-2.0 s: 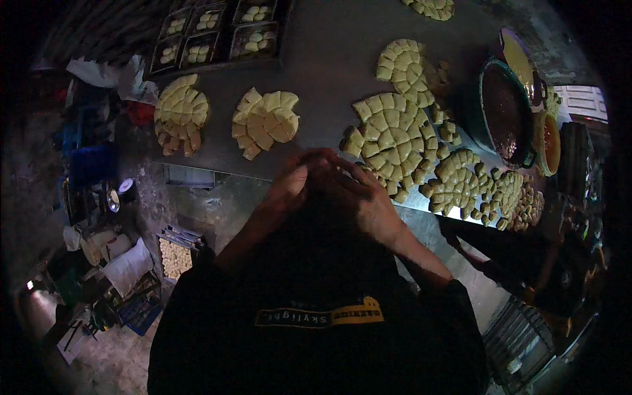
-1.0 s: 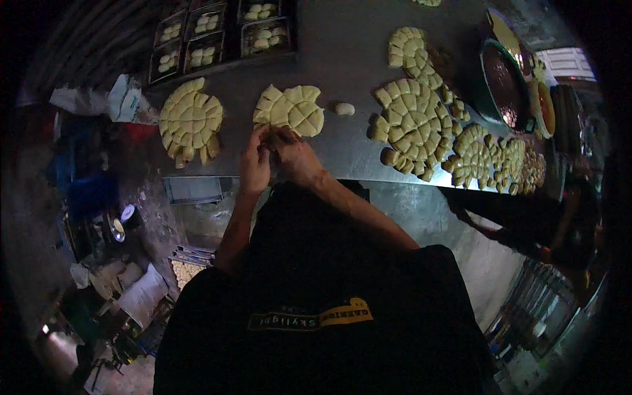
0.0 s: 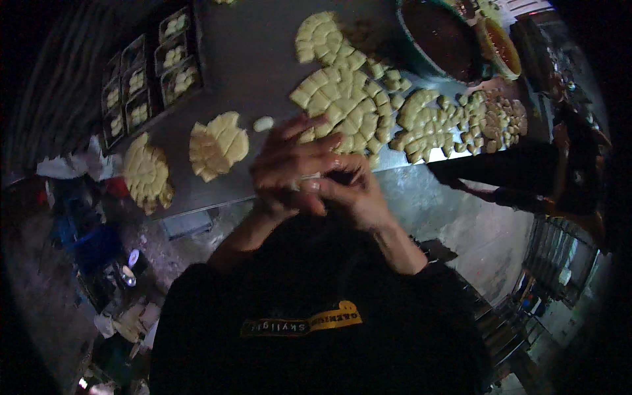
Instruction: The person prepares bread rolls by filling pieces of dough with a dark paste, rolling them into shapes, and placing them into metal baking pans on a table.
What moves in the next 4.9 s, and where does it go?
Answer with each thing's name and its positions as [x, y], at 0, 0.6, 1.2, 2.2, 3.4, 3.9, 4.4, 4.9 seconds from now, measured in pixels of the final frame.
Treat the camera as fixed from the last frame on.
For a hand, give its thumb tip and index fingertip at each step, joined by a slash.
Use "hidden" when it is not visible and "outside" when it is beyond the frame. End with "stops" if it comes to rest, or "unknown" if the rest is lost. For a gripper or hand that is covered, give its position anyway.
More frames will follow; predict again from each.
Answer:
small pale dough roll: [304, 183] [444, 50] [429, 54] [273, 175] [278, 171] [262, 121] [263, 126] [263, 126]
left hand: [330, 213]/[339, 161] [356, 147]/[324, 107] [352, 145]/[345, 120] [267, 165]/[273, 151] [281, 168]/[282, 149] [230, 155]/[231, 142] [203, 191]/[207, 177] [219, 171]/[210, 148]
right hand: [311, 185]/[302, 178] [433, 52]/[427, 44] [422, 53]/[416, 43] [294, 177]/[282, 164] [297, 176]/[277, 160] [264, 122]/[254, 114] [259, 119]/[255, 111] [231, 170]/[220, 150]

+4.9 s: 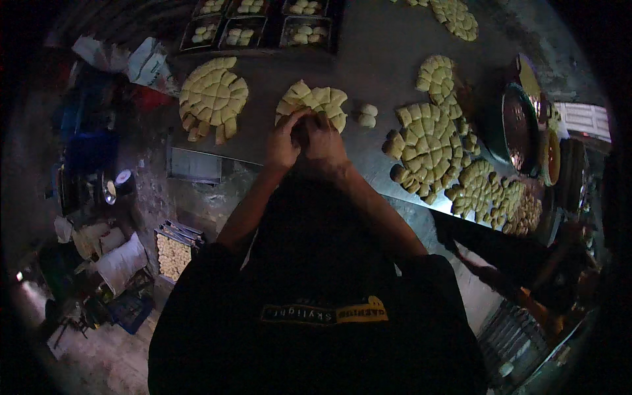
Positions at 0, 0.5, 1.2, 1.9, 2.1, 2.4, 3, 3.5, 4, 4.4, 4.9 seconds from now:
small pale dough roll: [302, 128] [361, 140] [445, 219] [548, 155] [544, 156] [540, 145] [490, 123] [388, 142] [390, 171] [417, 170] [421, 176]
left hand: [297, 136]/[305, 110] [350, 134]/[356, 131] [445, 249]/[473, 212] [454, 191]/[421, 124] [421, 176]/[392, 123] [419, 177]/[405, 122] [420, 156]/[422, 141] [378, 153]/[380, 138] [379, 160]/[385, 150] [405, 171]/[407, 164] [418, 169]/[420, 160]
right hand: [308, 141]/[308, 117] [366, 153]/[370, 136] [439, 226]/[436, 217] [549, 147]/[546, 148] [542, 148]/[541, 147] [546, 145]/[548, 137] [505, 123]/[493, 114] [399, 150]/[401, 130] [402, 197]/[401, 180] [427, 182]/[431, 164] [430, 189]/[431, 178]

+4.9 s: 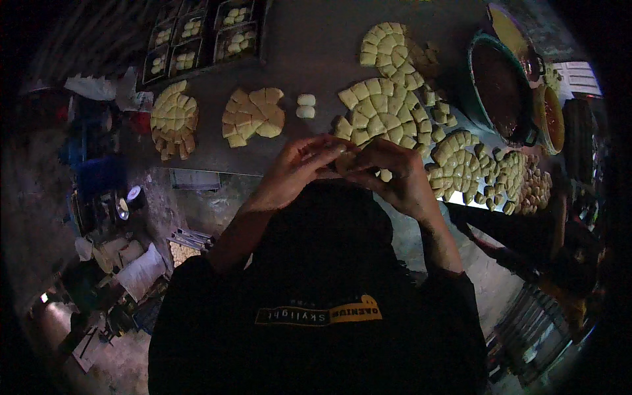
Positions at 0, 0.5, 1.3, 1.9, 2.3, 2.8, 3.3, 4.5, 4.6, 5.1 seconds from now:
small pale dough roll: [345, 161] [312, 169] [312, 101] hidden hidden hidden [316, 109] stops
small pale dough roll: hidden [272, 96] [272, 96] [272, 96] [275, 89] [306, 107] [397, 172] [489, 106] [493, 108] [360, 126]
left hand: [339, 154]/[348, 142] [320, 159]/[325, 146] [308, 113]/[317, 80] [270, 130]/[265, 114] [293, 126]/[278, 101] [301, 122]/[307, 103] [397, 193]/[411, 158] [382, 163]/[357, 111] [383, 161]/[372, 121] [345, 140]/[348, 121]
right hand: [360, 174]/[356, 162] [335, 181]/[321, 167] [314, 118]/[304, 99] [285, 97]/[281, 81] [288, 87]/[286, 74] [321, 115]/[321, 85] [381, 172]/[383, 155] [489, 109]/[484, 96] [488, 107]/[483, 96] [373, 129]/[368, 116]

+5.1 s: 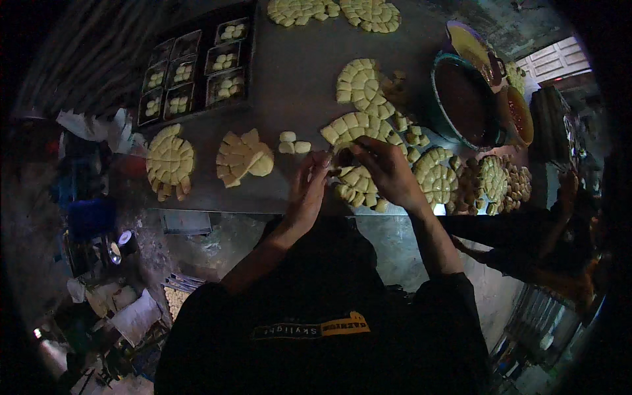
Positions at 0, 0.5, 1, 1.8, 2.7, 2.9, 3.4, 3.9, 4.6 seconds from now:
small pale dough roll: [287, 136] [287, 136] [287, 136] [287, 136] [287, 136] [290, 137] [217, 87] [178, 50] [182, 48]
small pale dough roll: [286, 147] [286, 147] [286, 147] [286, 147] [286, 147] [289, 147] [219, 94] [178, 55] [181, 53]
small pale dough roll: [302, 147] [302, 147] [302, 147] [302, 147] [302, 147] [302, 146] [231, 95] [184, 52] [189, 50]
small pale dough roll: [343, 156] [306, 175] [309, 187] [311, 199] [307, 135] [305, 134] [230, 83] [184, 45] [190, 44]
left hand: [330, 172]/[331, 155] [298, 173]/[302, 161] [305, 187]/[307, 179] [317, 200]/[319, 188] [221, 195]/[228, 183] [210, 195]/[220, 184] [183, 212]/[189, 201] [169, 254]/[177, 244] [190, 196]/[179, 184]
right hand: [354, 158]/[348, 147] [317, 193]/[305, 176] [321, 194]/[318, 178] [330, 211]/[319, 197] [302, 144]/[295, 131] [297, 150]/[292, 139] [223, 77]/[227, 76] [177, 50]/[173, 37] [203, 191]/[191, 181]

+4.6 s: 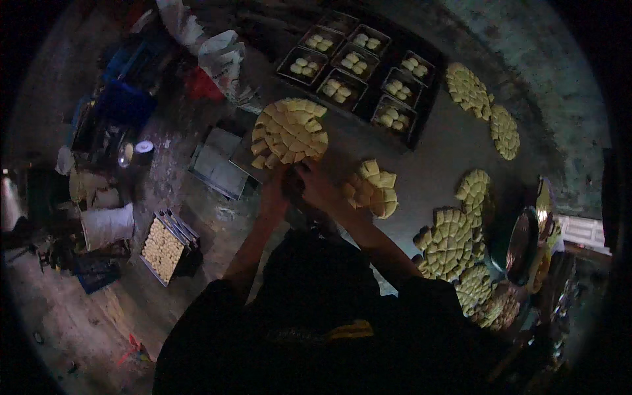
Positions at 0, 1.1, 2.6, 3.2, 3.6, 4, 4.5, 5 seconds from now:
small pale dough roll: [293, 174] [465, 323] [444, 261] [416, 241] [430, 259] [431, 258] [423, 265] [406, 241]
left hand: [290, 183]/[287, 163] [459, 339]/[478, 318] [439, 252]/[444, 245] [414, 237]/[414, 231] [431, 269]/[440, 256] [438, 255]/[439, 251] [434, 277]/[443, 260] [410, 234]/[413, 217]
right hand: [304, 186]/[299, 169] [460, 320]/[457, 312] [475, 253]/[453, 249] [425, 256]/[429, 240] [440, 269]/[443, 262] [442, 271]/[450, 257] [440, 276]/[443, 265] [411, 259]/[416, 243]

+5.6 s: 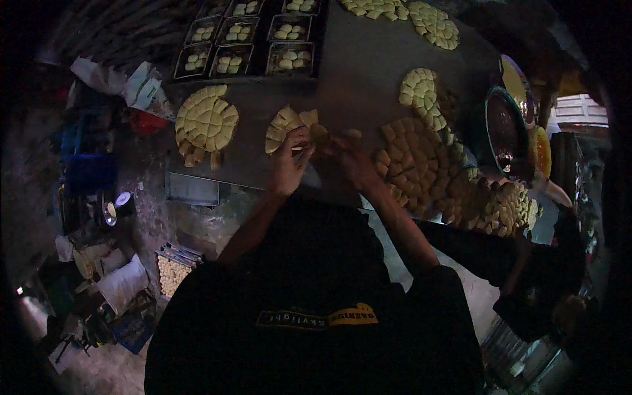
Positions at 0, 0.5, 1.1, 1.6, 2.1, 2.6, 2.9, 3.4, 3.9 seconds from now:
small pale dough piece: [317, 140] [329, 150] [420, 167] [472, 224] [542, 159] [539, 149] [530, 140] [445, 150] [350, 158]
left hand: [308, 151]/[303, 129] [312, 163]/[319, 134] [409, 175]/[409, 157] [468, 250]/[481, 221] [477, 203]/[450, 130] [384, 173]/[351, 138] [428, 175]/[397, 121] [405, 163]/[410, 152] [346, 166]/[348, 152]
right hand: [332, 153]/[328, 144] [341, 166]/[341, 158] [418, 185]/[429, 167] [461, 225]/[458, 219] [539, 152]/[535, 150] [535, 143]/[536, 139] [533, 127]/[530, 132] [453, 142]/[432, 143] [364, 166]/[363, 140]

